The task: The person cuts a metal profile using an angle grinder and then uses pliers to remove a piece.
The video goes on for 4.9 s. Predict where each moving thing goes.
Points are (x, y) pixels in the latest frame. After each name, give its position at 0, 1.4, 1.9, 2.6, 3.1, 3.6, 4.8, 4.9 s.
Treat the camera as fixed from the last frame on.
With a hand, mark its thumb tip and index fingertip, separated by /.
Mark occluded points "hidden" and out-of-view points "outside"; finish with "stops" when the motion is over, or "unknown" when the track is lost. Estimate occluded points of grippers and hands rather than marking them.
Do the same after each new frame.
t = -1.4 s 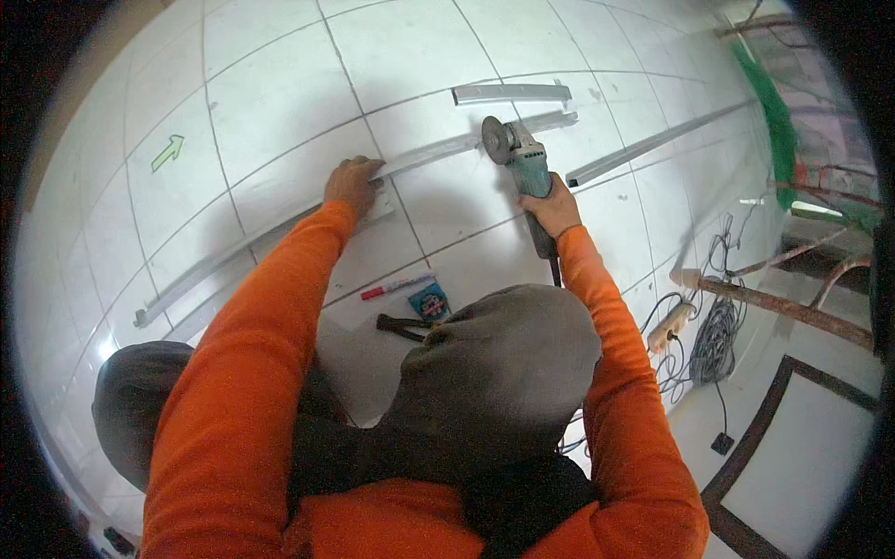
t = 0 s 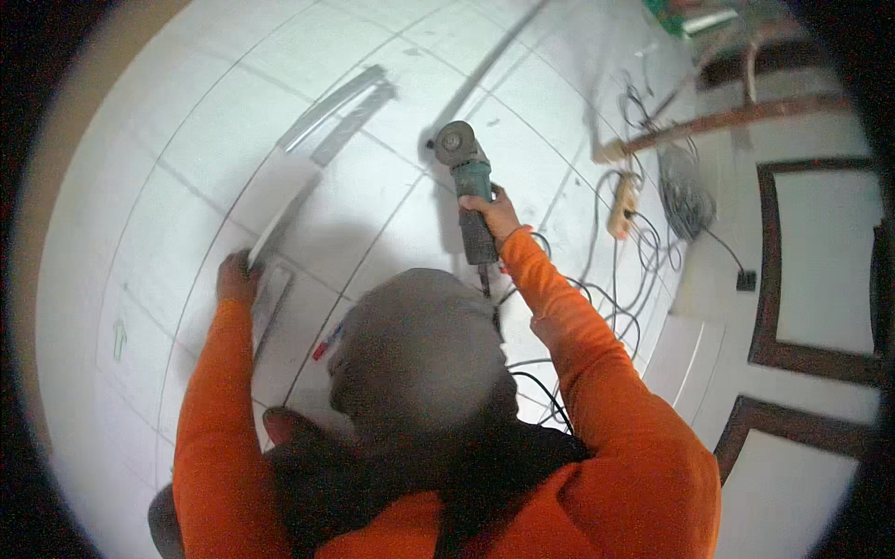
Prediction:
teal angle grinder: (471, 184) (545, 186) (550, 181) (284, 129) (285, 175) (285, 179) (324, 205) (330, 217)
long silver metal profile: (262, 247) (165, 329) (156, 338) (144, 357) (144, 357) (144, 357) (143, 354) (145, 344)
left hand: (259, 262)/(250, 248) (184, 318)/(188, 299) (178, 340)/(175, 310) (317, 218)/(306, 191) (323, 247)/(334, 241) (316, 229)/(324, 252) (187, 310)/(181, 347) (195, 304)/(186, 337)
right hand: (466, 199)/(485, 188) (546, 186)/(546, 196) (543, 175)/(536, 181) (280, 139)/(300, 125) (306, 144)/(274, 178) (319, 147)/(279, 180) (327, 232)/(334, 209) (334, 246)/(336, 220)

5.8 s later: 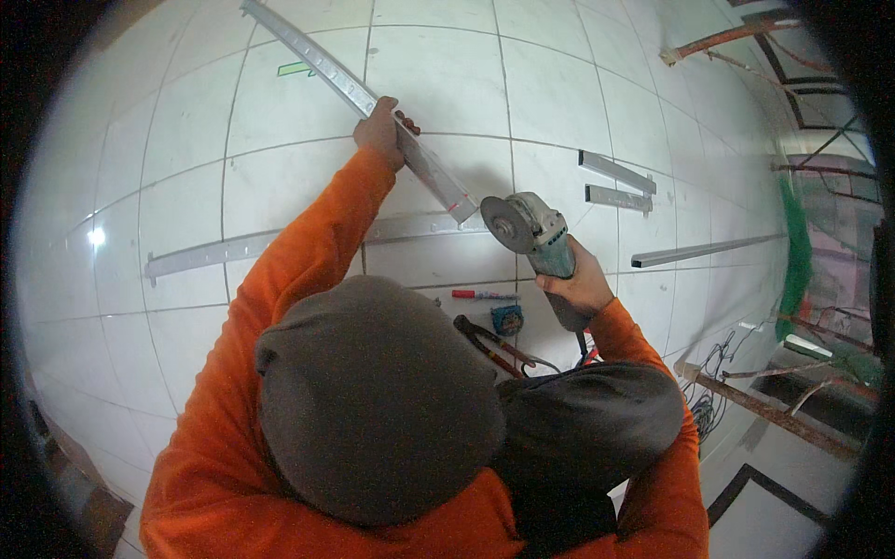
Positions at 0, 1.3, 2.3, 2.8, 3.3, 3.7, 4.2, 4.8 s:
left hand: (394, 101)/(391, 110) (393, 100)/(390, 111) (397, 104)/(392, 111) (400, 107)/(392, 113) (404, 112)/(396, 120) (404, 112)/(397, 122) (377, 100)/(387, 115) (344, 96)/(380, 105)

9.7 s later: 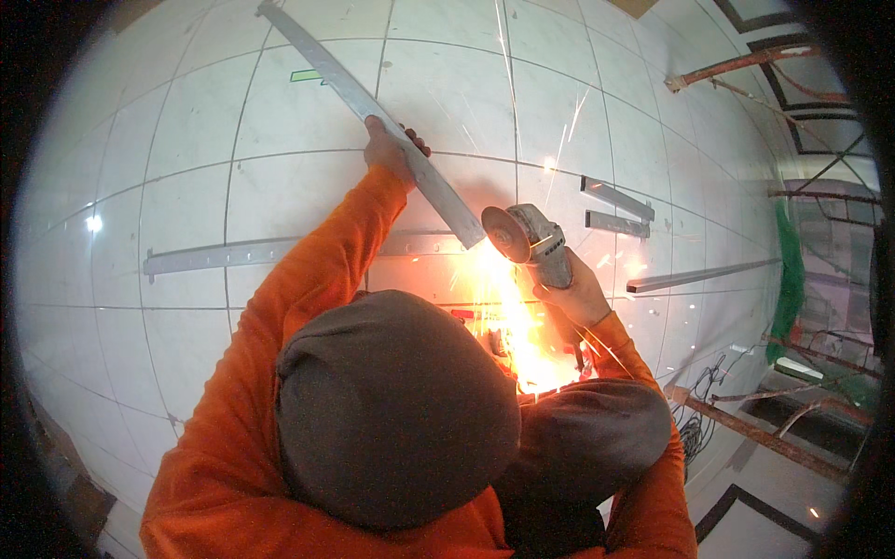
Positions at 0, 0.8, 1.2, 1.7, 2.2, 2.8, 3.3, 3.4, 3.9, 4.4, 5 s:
left hand: (364, 119)/(399, 127) (366, 122)/(400, 131) (367, 123)/(400, 131) (348, 121)/(383, 125) (346, 109)/(387, 116) (349, 105)/(386, 118) (349, 106)/(387, 119) (349, 107)/(387, 121) (352, 110)/(388, 124) stops

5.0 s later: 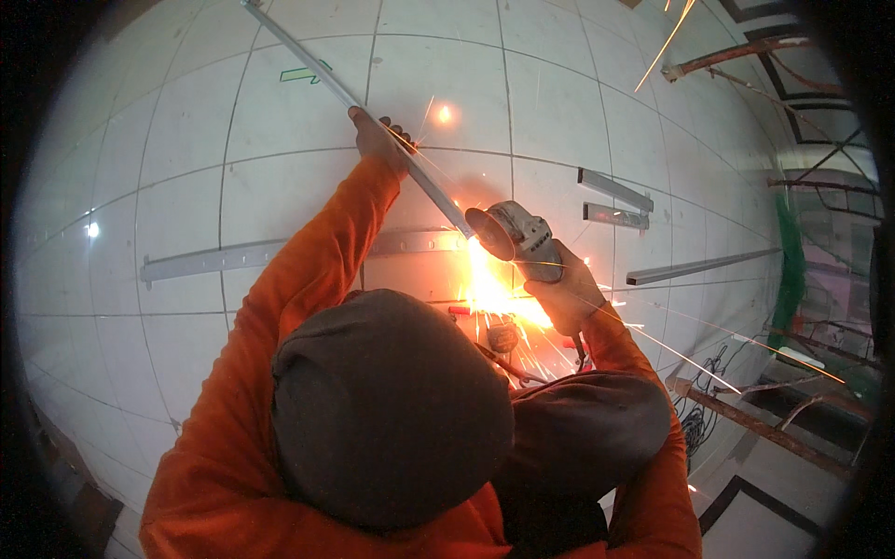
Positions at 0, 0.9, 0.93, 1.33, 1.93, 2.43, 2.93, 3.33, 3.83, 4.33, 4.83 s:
teal angle grinder: (536, 254) (556, 255) (554, 256) (546, 261) (583, 246) (588, 239) (587, 249) (569, 259) (554, 273) (548, 275) (547, 277)
long silver metal profile: (361, 112) (351, 112) (349, 112) (353, 112) (362, 74) stops
long silver metal profile: (268, 252) (268, 252) (268, 252) (268, 252) (268, 252) (277, 268) (302, 176) (337, 150) (348, 137) stops
left hand: (347, 110)/(387, 121) (333, 118)/(371, 115) (332, 117)/(371, 114) (333, 116)/(372, 113) (380, 149)/(368, 166) (317, 236)/(323, 267) (258, 160)/(275, 156) (289, 135)/(318, 129) (303, 111)/(337, 115) (302, 105)/(336, 110) (304, 103)/(339, 106)
right hand: (528, 286)/(530, 252) (546, 283)/(555, 249) (544, 285)/(553, 249) (535, 291)/(544, 254) (564, 266)/(578, 242) (576, 258)/(586, 235) (572, 272)/(585, 246) (555, 288)/(567, 251) (544, 302)/(549, 265) stops

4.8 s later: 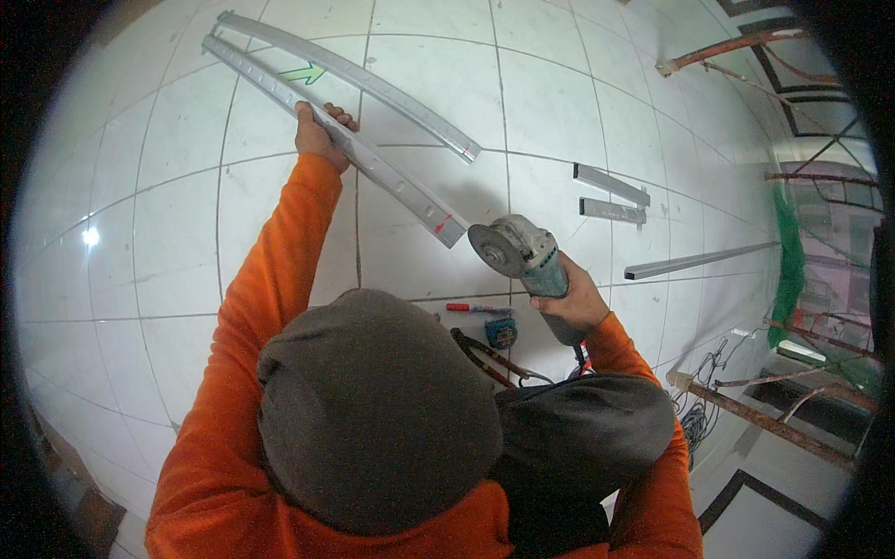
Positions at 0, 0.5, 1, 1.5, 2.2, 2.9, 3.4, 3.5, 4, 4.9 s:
teal angle grinder: (541, 273) (540, 272) (538, 265) (535, 262) (535, 260) (532, 259) (544, 254) (550, 255) (541, 265) (538, 267)

